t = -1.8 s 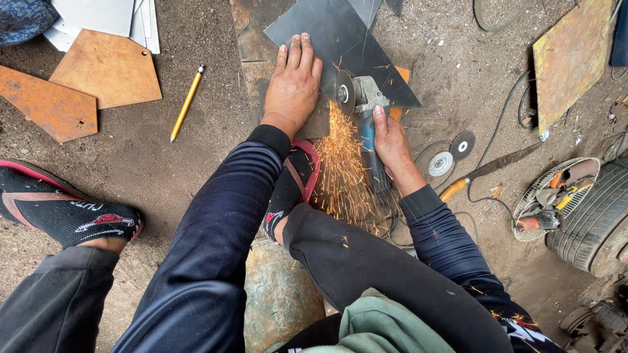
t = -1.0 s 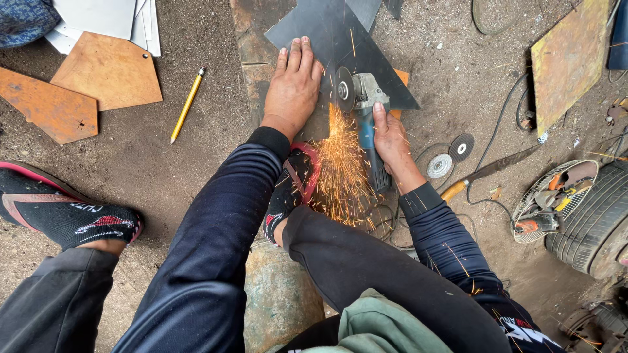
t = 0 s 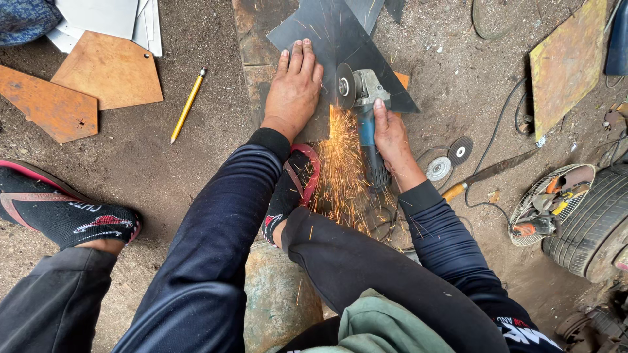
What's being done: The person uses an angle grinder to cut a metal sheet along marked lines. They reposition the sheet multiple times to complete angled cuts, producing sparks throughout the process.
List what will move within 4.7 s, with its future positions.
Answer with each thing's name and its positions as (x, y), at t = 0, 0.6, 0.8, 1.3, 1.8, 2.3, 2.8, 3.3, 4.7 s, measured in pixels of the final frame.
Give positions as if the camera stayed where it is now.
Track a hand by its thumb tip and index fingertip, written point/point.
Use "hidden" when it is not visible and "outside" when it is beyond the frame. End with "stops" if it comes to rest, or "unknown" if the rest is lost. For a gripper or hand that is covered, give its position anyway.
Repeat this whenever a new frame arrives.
blue and grey angle grinder: (369, 117) (368, 113) (368, 113) (367, 111) (367, 110) (367, 106) (366, 105) (366, 103) (365, 94)
dark grey angular metal sheet: (338, 50) (337, 47) (337, 46) (336, 45) (336, 44) (336, 43) (334, 43) (333, 42) (329, 39)
right hand: (379, 102)/(367, 123) (379, 97)/(370, 120) (380, 96)/(370, 119) (379, 94)/(369, 117) (379, 93)/(371, 117) (379, 89)/(369, 112) (378, 88)/(371, 112) (378, 84)/(372, 109) (379, 72)/(370, 101)

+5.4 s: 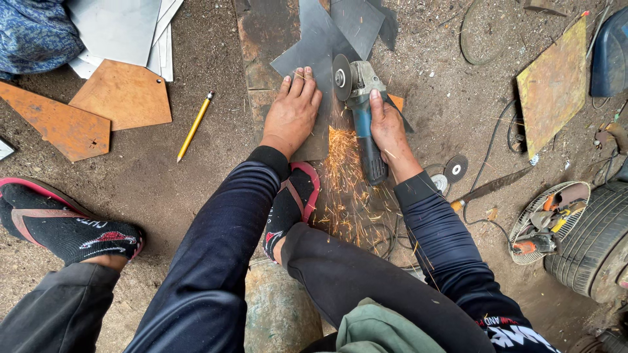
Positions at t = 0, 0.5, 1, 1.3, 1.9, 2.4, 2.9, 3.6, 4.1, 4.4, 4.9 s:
blue and grey angle grinder: (362, 112) (362, 106) (362, 105) (362, 104) (361, 100) (361, 98) (360, 97) (358, 94) (415, 117) (416, 142) (421, 146)
dark grey angular metal sheet: (327, 65) (326, 63) (325, 63) (326, 63) (325, 62) (325, 61) (324, 62) (323, 62) (336, 80) (340, 82) (346, 86)
left hand: (315, 103)/(314, 86) (315, 104)/(314, 85) (314, 105)/(313, 86) (314, 104)/(314, 85) (315, 104)/(314, 86) (314, 104)/(313, 85) (313, 104)/(313, 86) (313, 105)/(312, 89) (314, 98)/(312, 87) (324, 85)/(325, 63) (367, 63)/(364, 55)
right hand: (375, 90)/(366, 116) (376, 84)/(364, 103) (374, 82)/(363, 105) (374, 80)/(363, 102) (373, 74)/(365, 101) (372, 70)/(366, 100) (371, 70)/(365, 98) (370, 67)/(365, 94) (445, 101)/(409, 111) (447, 130)/(413, 135) (457, 139)/(421, 137)

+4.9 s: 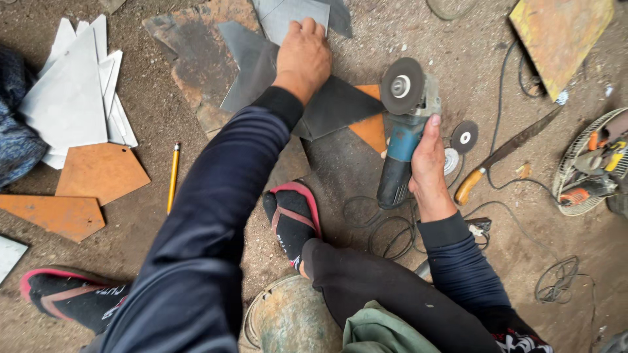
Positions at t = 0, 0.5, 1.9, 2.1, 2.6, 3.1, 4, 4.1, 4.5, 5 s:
blue and grey angle grinder: (404, 132) (447, 128) (369, 150) (362, 154) (353, 162) (356, 161) (354, 157) (354, 157) (354, 153) (354, 151)
dark grey angular metal sheet: (309, 90) hidden (279, 105) (286, 100) (288, 99) (289, 99) (286, 98) (287, 100) (290, 98) (292, 97)
right hand: (440, 116)/(404, 122) (496, 127)/(441, 117) (389, 136)/(367, 146) (375, 139)/(370, 149) (358, 148)/(361, 153) (361, 145)/(366, 159) (362, 141)/(361, 155) (361, 141)/(362, 155) (361, 138)/(363, 150) (359, 134)/(363, 147)

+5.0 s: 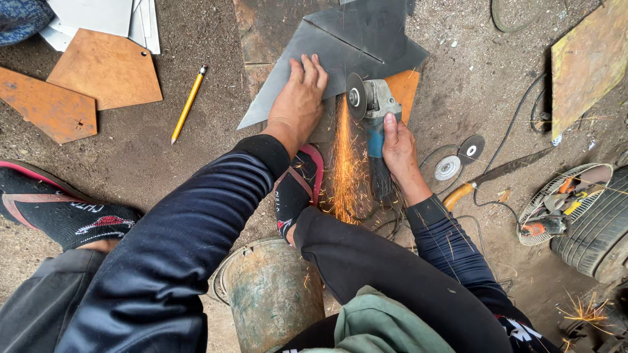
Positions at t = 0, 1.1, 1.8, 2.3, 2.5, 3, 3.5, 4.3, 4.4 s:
blue and grey angle grinder: (376, 131) (378, 125) (377, 122) (378, 118) (378, 116) (378, 114) (378, 113) (378, 108) (378, 108)
right hand: (390, 116)/(384, 131) (392, 109)/(379, 125) (391, 105)/(384, 124) (391, 101)/(383, 124) (392, 100)/(382, 120) (391, 95)/(381, 115) (391, 95)/(383, 115) (392, 89)/(383, 108) (392, 89)/(383, 109)

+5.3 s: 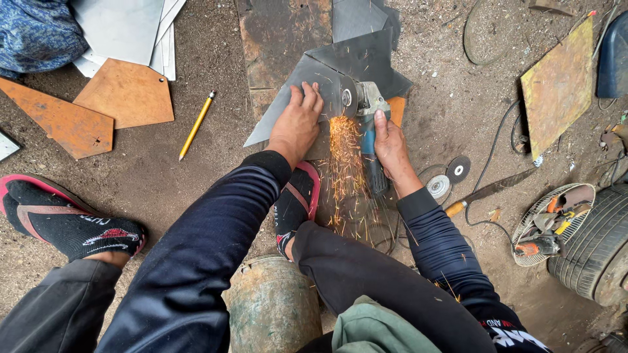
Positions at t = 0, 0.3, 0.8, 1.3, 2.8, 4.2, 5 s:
blue and grey angle grinder: (369, 129) (369, 129) (367, 127) (368, 124) (381, 144) (368, 172) (368, 176)
dark grey angular metal sheet: (335, 76) (334, 76) (334, 76) (333, 75) (301, 102) (293, 118) (300, 117)
left hand: (310, 124)/(311, 104) (308, 125)/(309, 109) (308, 128)/(307, 112) (308, 126)/(306, 109) (296, 160)/(286, 145) (230, 99)/(232, 101) (305, 139)/(307, 113)
right hand: (380, 112)/(373, 131) (379, 111)/(372, 130) (378, 109)/(372, 127) (379, 105)/(371, 126) (405, 131)/(380, 139) (381, 160)/(378, 171) (379, 165)/(379, 178)

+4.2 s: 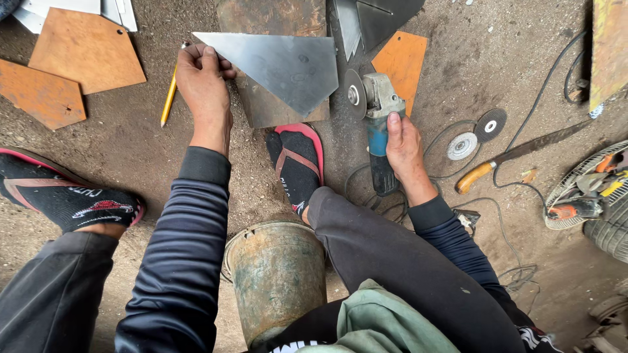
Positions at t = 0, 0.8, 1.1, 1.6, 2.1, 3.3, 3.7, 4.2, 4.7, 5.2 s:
left hand: (207, 46)/(211, 49) (297, 93)/(297, 60) (296, 93)/(297, 62) stops
right hand: (393, 114)/(389, 128) (390, 120)/(391, 135) (391, 119)/(390, 134) (391, 117)/(387, 133) (389, 116)/(384, 130) (391, 107)/(385, 126) (389, 114)/(388, 131) (390, 106)/(385, 124) (390, 102)/(385, 119) (391, 101)/(381, 117)

